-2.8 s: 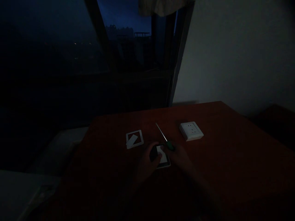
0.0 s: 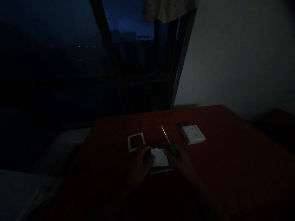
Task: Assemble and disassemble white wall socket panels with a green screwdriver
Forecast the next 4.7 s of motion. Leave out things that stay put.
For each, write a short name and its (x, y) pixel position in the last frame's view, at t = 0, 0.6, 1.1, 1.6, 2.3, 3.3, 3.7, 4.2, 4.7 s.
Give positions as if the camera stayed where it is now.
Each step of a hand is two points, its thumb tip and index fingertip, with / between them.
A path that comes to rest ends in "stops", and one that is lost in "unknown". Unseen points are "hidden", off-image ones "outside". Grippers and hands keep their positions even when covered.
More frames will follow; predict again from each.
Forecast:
green-handled screwdriver: (170, 144) (169, 144) (170, 145) (165, 143) (161, 144) stops
left hand: (152, 156)/(154, 149) (155, 159)/(154, 150) (156, 162)/(156, 150) (154, 159)/(155, 149) (156, 159)/(157, 148) (154, 157)/(157, 149) (155, 156)/(157, 148) (154, 156)/(157, 146) (156, 160)/(155, 147)
right hand: (166, 150)/(166, 149) (166, 151)/(166, 149) (166, 150)/(166, 149) (162, 152)/(167, 149) (158, 151)/(166, 146) (159, 150)/(166, 149) (159, 152)/(166, 149) (158, 151)/(166, 147) (160, 154)/(164, 148)

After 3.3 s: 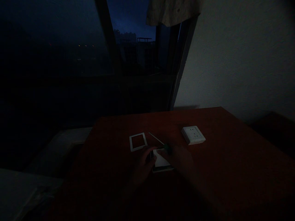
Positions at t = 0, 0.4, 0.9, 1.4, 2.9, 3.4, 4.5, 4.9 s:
green-handled screwdriver: (163, 144) (162, 144) (162, 144) (163, 145) (173, 145) (173, 145) (171, 147) (171, 148)
white square cover frame: (138, 142) (138, 142) (138, 142) (138, 142) (141, 143) (162, 159) stops
left hand: (155, 157)/(158, 149) (156, 156)/(158, 148) (156, 156)/(158, 146) (158, 160)/(156, 147) (140, 149)/(138, 135) (160, 172)/(160, 149) stops
right hand: (160, 150)/(167, 149) (160, 152)/(167, 149) (160, 151)/(167, 147) (161, 154)/(165, 148) (171, 151)/(171, 154) (172, 151)/(170, 153) (169, 154)/(167, 148) (169, 154)/(167, 150)

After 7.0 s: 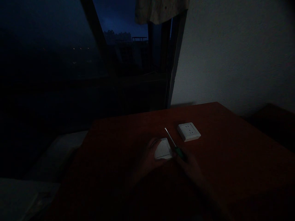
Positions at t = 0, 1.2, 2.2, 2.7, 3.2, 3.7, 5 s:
green-handled screwdriver: (176, 147) (194, 148) (186, 143) stops
white switch panel base: (163, 149) (174, 134) stops
white square cover frame: (163, 149) (174, 133) stops
white switch rocker piece: (160, 149) (171, 133) stops
left hand: (164, 161)/(163, 140) (166, 140)/(166, 128) (154, 161)/(158, 154) (154, 162)/(158, 155) (155, 162)/(158, 156) (153, 158)/(157, 154) unknown
right hand: (174, 154)/(172, 148) (201, 154)/(195, 148) (196, 147)/(188, 142) (196, 147)/(188, 142) (191, 149)/(183, 143) (155, 150)/(151, 152) (156, 151)/(154, 153)

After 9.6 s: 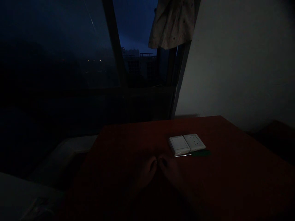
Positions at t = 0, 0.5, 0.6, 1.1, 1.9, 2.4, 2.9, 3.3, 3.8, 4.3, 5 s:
green-handled screwdriver: (192, 154) (192, 154) (192, 154) (192, 154) (192, 154) (192, 154) (192, 154) (194, 157) (205, 147) (203, 138) (174, 146)
white switch panel base: (179, 145) (179, 145) (179, 145) (179, 145) (179, 145) (179, 145) (179, 145) (179, 145) (179, 145) (181, 145) (151, 155)
white square cover frame: (179, 144) (179, 144) (179, 144) (179, 144) (179, 144) (179, 144) (179, 144) (179, 144) (179, 144) (181, 144) (151, 155)
white switch rocker piece: (176, 144) (176, 144) (176, 144) (176, 144) (176, 144) (176, 144) (176, 144) (176, 144) (176, 144) (178, 144) (148, 155)
white five-hole socket panel: (195, 142) (195, 142) (195, 142) (195, 142) (195, 142) (195, 142) (195, 142) (195, 142) (195, 142) (193, 143) (165, 151)
left hand: (156, 161)/(158, 167) (156, 161)/(158, 166) (156, 161)/(158, 166) (156, 161)/(159, 166) (156, 162)/(158, 166) (156, 162)/(158, 167) (157, 162)/(158, 167) (157, 162)/(158, 167) (162, 162)/(163, 158) (184, 155)/(178, 137) (151, 167)/(149, 146)
right hand: (160, 160)/(156, 162) (160, 160)/(156, 163) (160, 160)/(157, 162) (160, 160)/(156, 162) (160, 160)/(156, 163) (160, 162)/(156, 164) (202, 161)/(194, 155) (202, 161)/(194, 154) (209, 157)/(206, 150) (202, 141)/(201, 146) (174, 150)/(173, 154)

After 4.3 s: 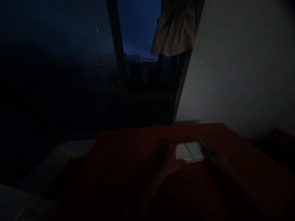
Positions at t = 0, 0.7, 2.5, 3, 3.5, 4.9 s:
green-handled screwdriver: (206, 147) (175, 154) (168, 195) (169, 195) (169, 196) hidden
white switch panel base: (183, 153) (151, 164) (155, 173) (153, 173) (153, 173) (154, 180)
white square cover frame: (183, 152) (151, 163) (155, 171) (135, 156) stops
white switch rocker piece: (180, 152) (148, 163) (152, 172) (150, 172) (150, 172) (150, 178)
white five-hole socket panel: (195, 151) (167, 160) (169, 159) stops
left hand: (186, 164)/(180, 144) (151, 176)/(149, 153) (158, 188)/(157, 160) (138, 160)/(134, 146) (139, 159)/(138, 146) (157, 189)/(157, 167)
right hand: (205, 150)/(204, 154) (175, 158)/(174, 163) (172, 202)/(167, 195) (176, 205)/(172, 198) (176, 207)/(172, 198) unknown

